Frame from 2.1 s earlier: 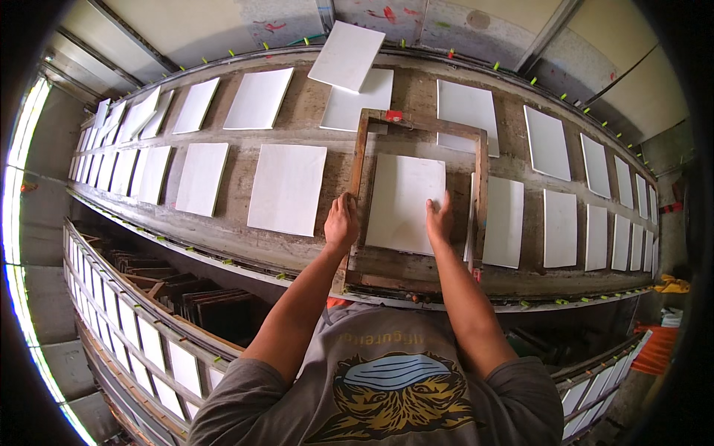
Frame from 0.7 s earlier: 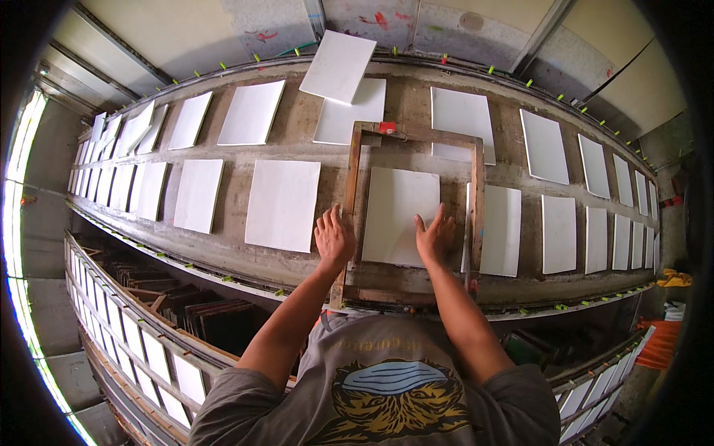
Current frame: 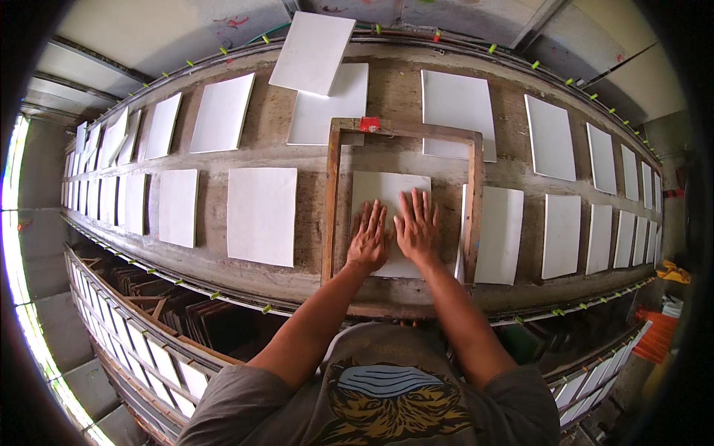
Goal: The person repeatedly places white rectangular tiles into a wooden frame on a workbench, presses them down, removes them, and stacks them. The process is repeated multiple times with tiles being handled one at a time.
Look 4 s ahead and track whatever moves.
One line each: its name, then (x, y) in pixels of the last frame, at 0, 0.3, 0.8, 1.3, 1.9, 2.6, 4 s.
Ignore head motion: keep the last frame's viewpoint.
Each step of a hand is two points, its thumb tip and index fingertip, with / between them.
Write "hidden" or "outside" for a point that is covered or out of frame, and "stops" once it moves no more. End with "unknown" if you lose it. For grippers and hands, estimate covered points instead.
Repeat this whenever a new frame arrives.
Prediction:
right hand: (398, 218)/(405, 192) (393, 185)/(402, 159) (413, 154)/(421, 129) (424, 186)/(436, 159) (463, 225)/(481, 211) (463, 229)/(482, 215) (415, 214)/(437, 211)

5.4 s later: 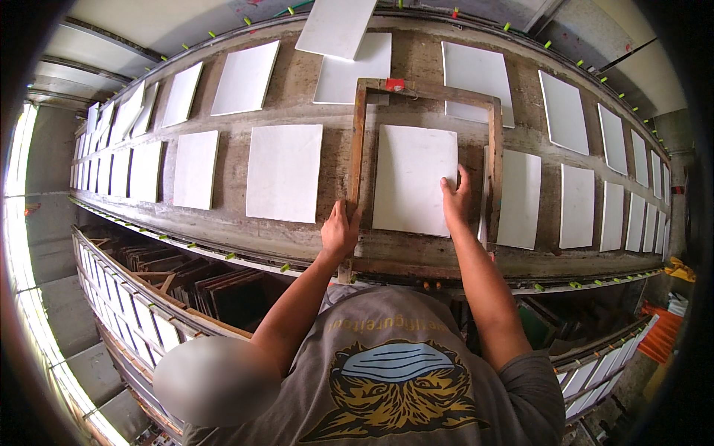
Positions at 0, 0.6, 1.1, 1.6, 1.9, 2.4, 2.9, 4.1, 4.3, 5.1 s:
left hand: (358, 211)/(346, 206) (357, 215)/(344, 206) (358, 211)/(345, 205) (359, 211)/(346, 205) (359, 211)/(345, 203) (359, 211)/(345, 203) (359, 211)/(346, 204) (415, 190)/(403, 164) (414, 193)/(402, 167) (412, 193)/(396, 166)
right hand: (443, 178)/(458, 165) (440, 181)/(456, 168) (438, 181)/(455, 168) (443, 179)/(461, 167) (442, 179)/(460, 168) (441, 179)/(459, 168) (439, 179)/(458, 168) (432, 187)/(449, 167) (421, 194)/(433, 169) (397, 150)/(393, 133)

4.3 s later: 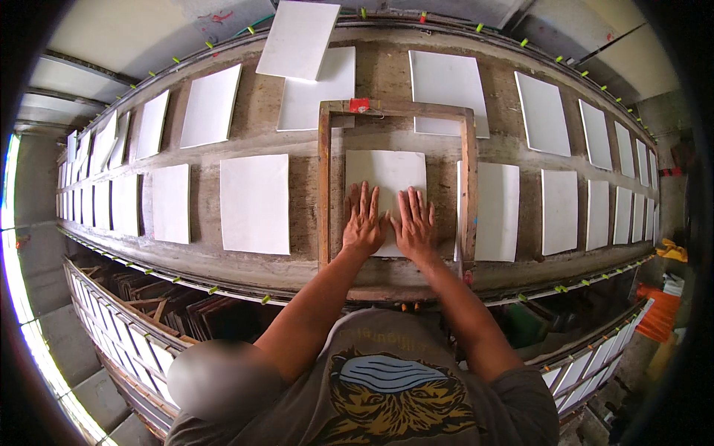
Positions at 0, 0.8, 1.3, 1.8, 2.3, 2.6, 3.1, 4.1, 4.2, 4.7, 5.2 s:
wooden frame with red tape: (396, 198) (396, 198) (396, 198) (396, 198) (396, 198) (396, 198) (397, 202) (439, 195) (453, 192) (495, 201) (500, 201)
right hand: (395, 215)/(405, 189) (367, 171)/(363, 153) (388, 201)/(389, 174) (412, 192)/(429, 182) (388, 184)/(398, 156) (386, 186)/(396, 158) (457, 229)/(477, 222) (509, 225)/(526, 217) (520, 226)/(537, 218) (541, 222)/(551, 214) (542, 226)/(552, 218)

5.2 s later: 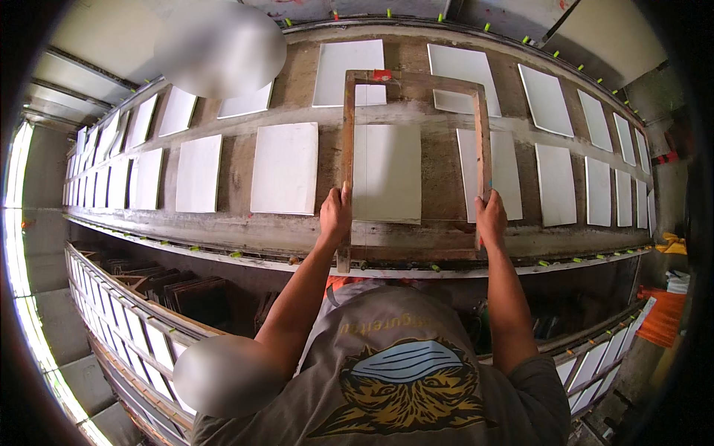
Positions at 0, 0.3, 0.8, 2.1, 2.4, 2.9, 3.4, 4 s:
wooden frame with red tape: (415, 167) (414, 168) (415, 163) (382, 141) (406, 148) (452, 166) (483, 170) (502, 177)
white rectangular tile: (491, 175) (491, 175) (488, 173) (390, 172) (485, 168) (556, 184) (586, 196) (598, 196)
left hand: (347, 187)/(341, 199) (346, 188)/(343, 199) (350, 194)/(336, 203) (299, 188)/(301, 203) (320, 189)/(316, 207) (388, 202)/(382, 220) (420, 200)/(411, 216) (463, 202)/(451, 216)
right hand: (479, 197)/(494, 189) (478, 197)/(492, 190) (503, 184)/(523, 185) (406, 188)/(423, 183) (498, 184)/(499, 181) (556, 199)/(563, 206) (582, 208)/(583, 208) (595, 206)/(595, 209)

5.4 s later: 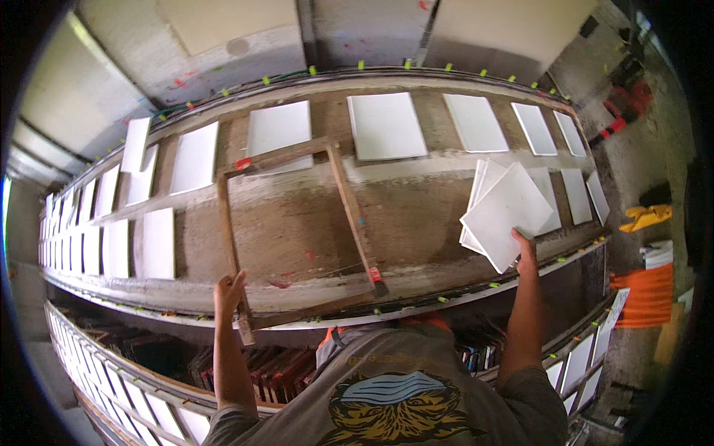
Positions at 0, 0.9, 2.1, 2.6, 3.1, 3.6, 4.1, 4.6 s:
white rectangular tile: (508, 216) (534, 206) (549, 194) (551, 200) (554, 197) hidden hidden hidden
white rectangular tile: (576, 196) (576, 196) (577, 191) (588, 197) (598, 193) (563, 188) (509, 203) (447, 225)
left hand: (244, 273)/(237, 283) (511, 226)/(497, 227) (548, 203)/(537, 202) (553, 207)/(539, 203) (555, 205)/(541, 200) (530, 204)/(515, 196) (466, 213)/(459, 208) (426, 258)/(390, 221)
right hand: (514, 231)/(518, 227) (542, 214)/(539, 214) (573, 203)/(580, 203) (589, 199)/(597, 201) (600, 201)/(602, 204) (565, 204)/(565, 199) (523, 217)/(512, 192) (464, 227)/(454, 202)

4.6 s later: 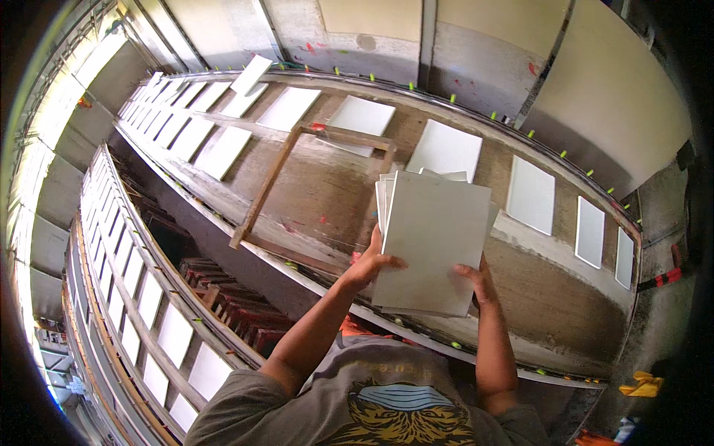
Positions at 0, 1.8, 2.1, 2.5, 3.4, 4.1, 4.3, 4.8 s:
wooden frame with red tape: (312, 198) (312, 198) (312, 198) (347, 208) (291, 159) (298, 178) (299, 183) (301, 184)
white rectangular tile: (432, 243) (221, 153) (216, 149) stops
left hand: (399, 262)/(394, 221) (212, 163)/(216, 167) (211, 160)/(204, 150) (252, 198)/(256, 202) (252, 157)/(255, 159) (258, 182)/(259, 181) (259, 185)/(258, 184) (258, 188)/(253, 185)
right hand: (456, 266)/(464, 244) (232, 163)/(244, 166) (247, 156)/(267, 155) (389, 218)/(416, 218) (341, 200)/(363, 199) (336, 215)/(357, 214) (337, 220)/(358, 218) (336, 222)/(355, 220)

